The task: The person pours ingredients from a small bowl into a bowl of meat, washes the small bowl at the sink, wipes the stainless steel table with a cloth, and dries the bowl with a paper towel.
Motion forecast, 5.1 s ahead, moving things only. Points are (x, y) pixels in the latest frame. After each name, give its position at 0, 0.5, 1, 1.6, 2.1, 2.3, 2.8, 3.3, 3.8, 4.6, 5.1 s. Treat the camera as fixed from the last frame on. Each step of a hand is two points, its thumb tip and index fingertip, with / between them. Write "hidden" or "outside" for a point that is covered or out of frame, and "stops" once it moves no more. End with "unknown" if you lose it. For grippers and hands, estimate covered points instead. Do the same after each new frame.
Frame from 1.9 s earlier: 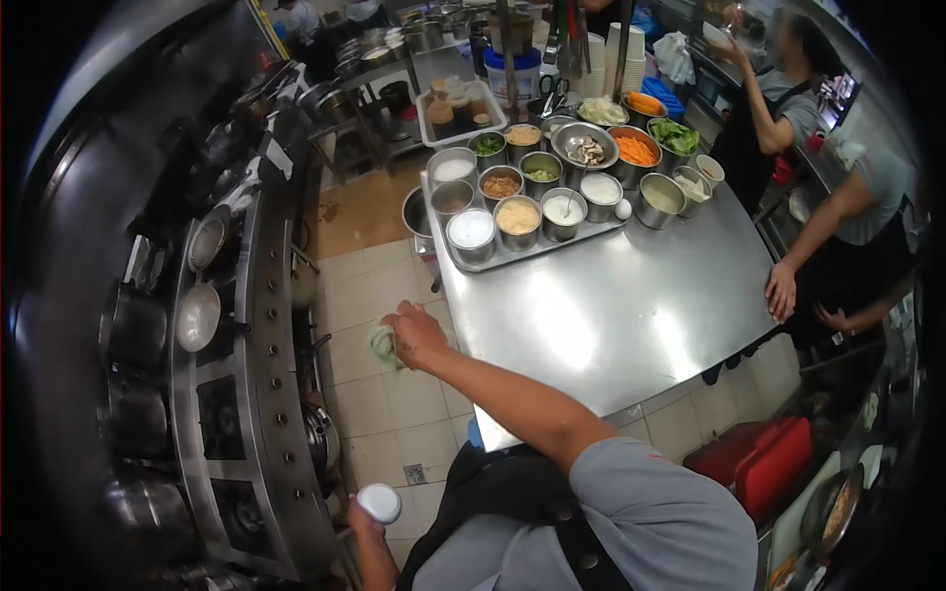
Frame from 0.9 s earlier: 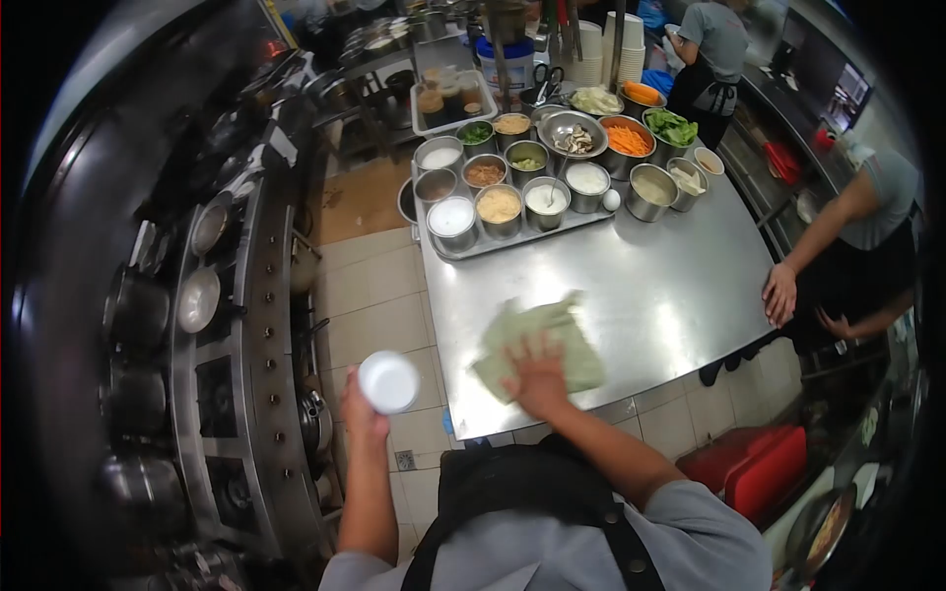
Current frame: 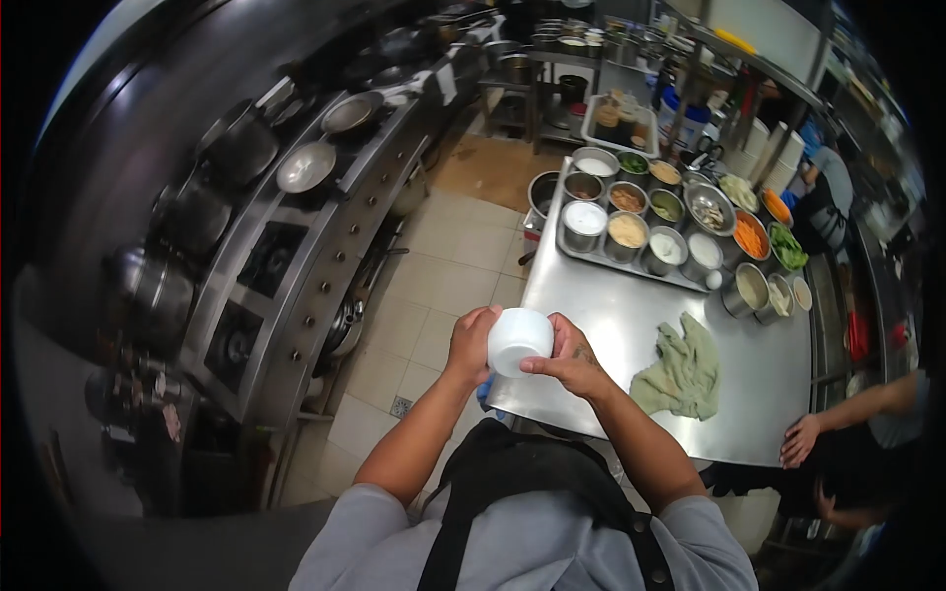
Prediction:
small white bowl: (519, 341) (463, 322) (515, 325) (550, 346) (625, 365) (631, 383) (610, 367) (615, 357) (617, 350) (623, 333) (634, 347)
light green cloth: (680, 371) (680, 371) (680, 371) (682, 368) (657, 351) (666, 352) (651, 362) (651, 366) (647, 363) (643, 368) (646, 361)
blue cloth: (483, 393) (483, 393) (434, 422) (467, 409) (505, 393) (524, 384) hidden hidden hidden hidden hidden
left hand: (495, 304)/(502, 316) (475, 384)/(474, 369) (434, 398)/(427, 394) (571, 351)/(556, 336) (637, 384)/(632, 368) (633, 400)/(628, 384) (622, 384)/(613, 370) (624, 378)/(615, 364) (627, 346)/(618, 341) (614, 309)/(625, 320) (633, 333)/(626, 350)
right hand: (523, 361)/(534, 328) (461, 340)/(480, 310) (524, 342)/(530, 306) (656, 381)/(675, 368) (644, 367)/(649, 364) (655, 346)/(649, 354) (632, 350)/(627, 358) (639, 349)/(630, 354) (654, 353)/(647, 344) (606, 379)/(621, 352) (653, 321)/(635, 310)

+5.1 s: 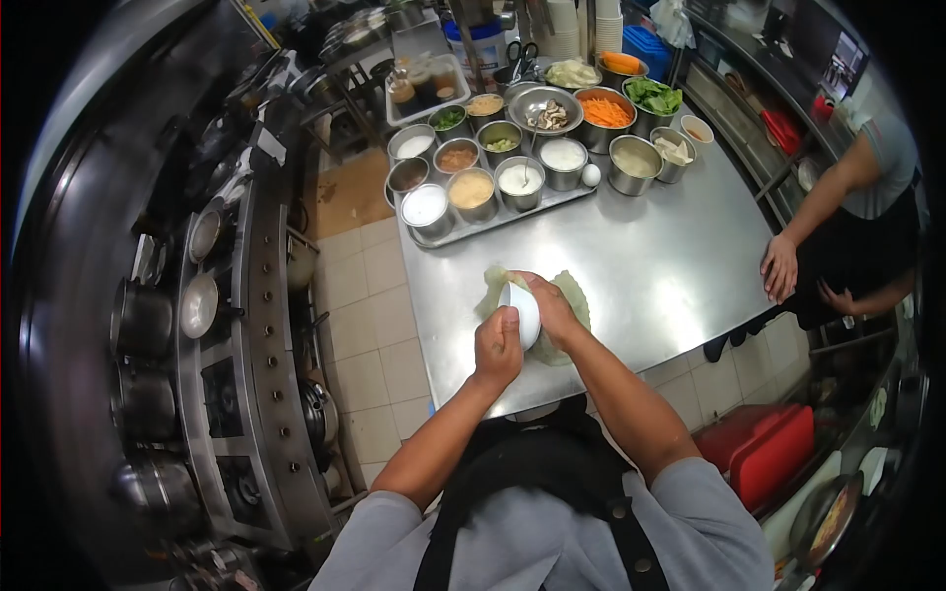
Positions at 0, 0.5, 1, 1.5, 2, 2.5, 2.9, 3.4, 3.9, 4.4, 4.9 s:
small white bowl: (520, 315) (515, 317) (523, 316) (551, 317) (534, 301) (549, 319) (516, 270) (510, 267) (502, 304) (344, 357) (297, 367)
light green cloth: (559, 304) (563, 305) (564, 299) (502, 319) (550, 289) (538, 346) (578, 304) (573, 323) (530, 279) (626, 297) (327, 331)
left hand: (508, 304)/(516, 321) (508, 304)/(517, 317) (513, 305)/(523, 315) (544, 317)/(538, 329) (524, 276)/(517, 310) (547, 288)/(536, 307) (493, 251)/(515, 260) (481, 240)/(506, 234) (475, 264)/(491, 271) (325, 329)/(340, 330) (267, 348)/(286, 343)
right hand: (528, 274)/(508, 271) (519, 281)/(500, 275) (519, 280)/(502, 276) (547, 278)/(526, 282) (551, 298)/(559, 270) (556, 292)/(527, 293) (561, 320)/(557, 303) (570, 344)/(567, 321) (552, 279)/(558, 263) (640, 282)/(664, 272) (356, 337)/(361, 325)

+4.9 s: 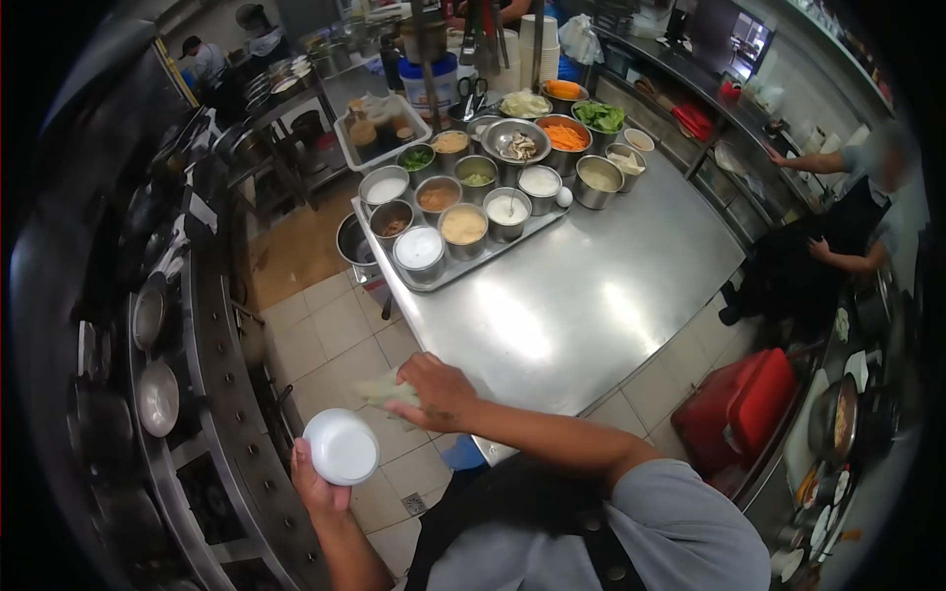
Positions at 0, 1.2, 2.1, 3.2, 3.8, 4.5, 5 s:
small white bowl: (341, 446) (725, 372) (814, 244) (846, 284) stops
light green cloth: (384, 394) (547, 309) stops
light green cloth: (843, 322) (843, 322) (843, 322) (842, 320) (859, 347) (852, 331) (852, 331)
left hand: (298, 433)/(317, 422) (701, 316)/(700, 333) (805, 230)/(798, 246) (851, 280)/(843, 285) stops
right hand: (402, 396)/(404, 381) (769, 370)/(750, 365) (824, 244)/(822, 249) (850, 322)/(851, 325) (863, 338)/(866, 347) (886, 353)/(888, 358) (880, 358)/(880, 360)

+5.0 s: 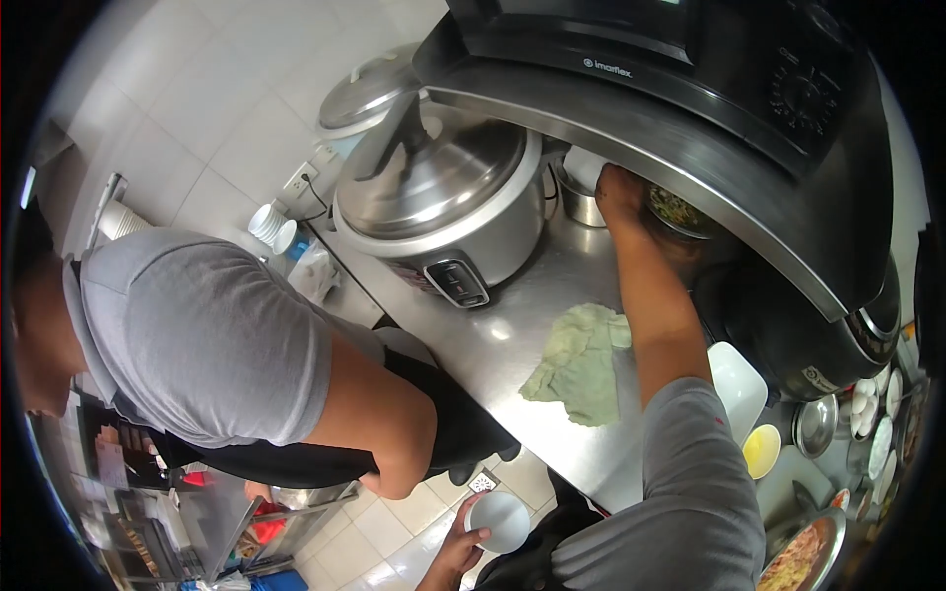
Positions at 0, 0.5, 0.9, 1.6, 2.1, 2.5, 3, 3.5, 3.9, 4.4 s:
small white bowl: (497, 522) (492, 522) (491, 549) outside hidden hidden hidden hidden hidden hidden
white paper towel: (584, 168) (581, 169) (602, 198) outside hidden hidden hidden hidden hidden hidden
left hand: (490, 530)/(486, 491) (486, 531)/(481, 492) (478, 563)/(480, 515) outside unknown
right hand: (611, 168)/(611, 162) (603, 169)/(608, 164) (624, 233)/(624, 229) outside unknown

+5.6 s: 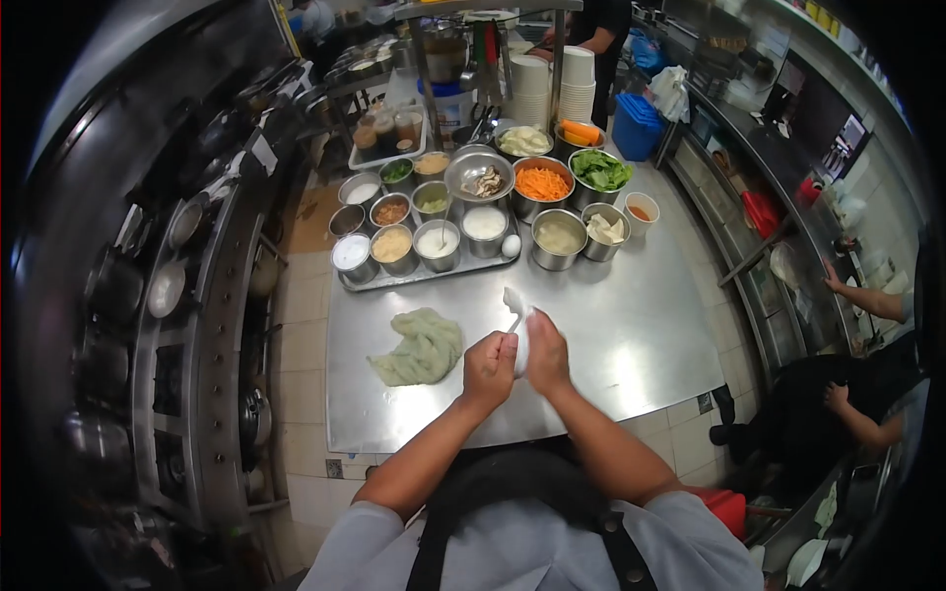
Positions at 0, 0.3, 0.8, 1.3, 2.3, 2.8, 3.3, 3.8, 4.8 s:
small white bowl: (517, 346) (514, 329) (535, 353) (506, 348) (502, 350) (504, 354) (491, 348) (505, 346) (502, 338)
white paper towel: (513, 301) (528, 297) (544, 313) (562, 298) (615, 288) (522, 334) (504, 321) (533, 347) (523, 346)
left hand: (510, 333)/(509, 350) (492, 305)/(504, 318) (500, 317)/(518, 320) (457, 328)/(514, 318) (462, 332)/(506, 322) (498, 338)/(511, 318) (488, 341)/(493, 309) (520, 370)/(500, 307) (489, 333)/(491, 305)
right hand: (531, 318)/(522, 306) (535, 317)/(533, 298) (563, 305)/(544, 317) (569, 309)/(560, 299) (646, 270)/(619, 256) (512, 392)/(501, 355) (491, 389)/(494, 338) (533, 322)/(509, 319) (516, 355)/(508, 350)

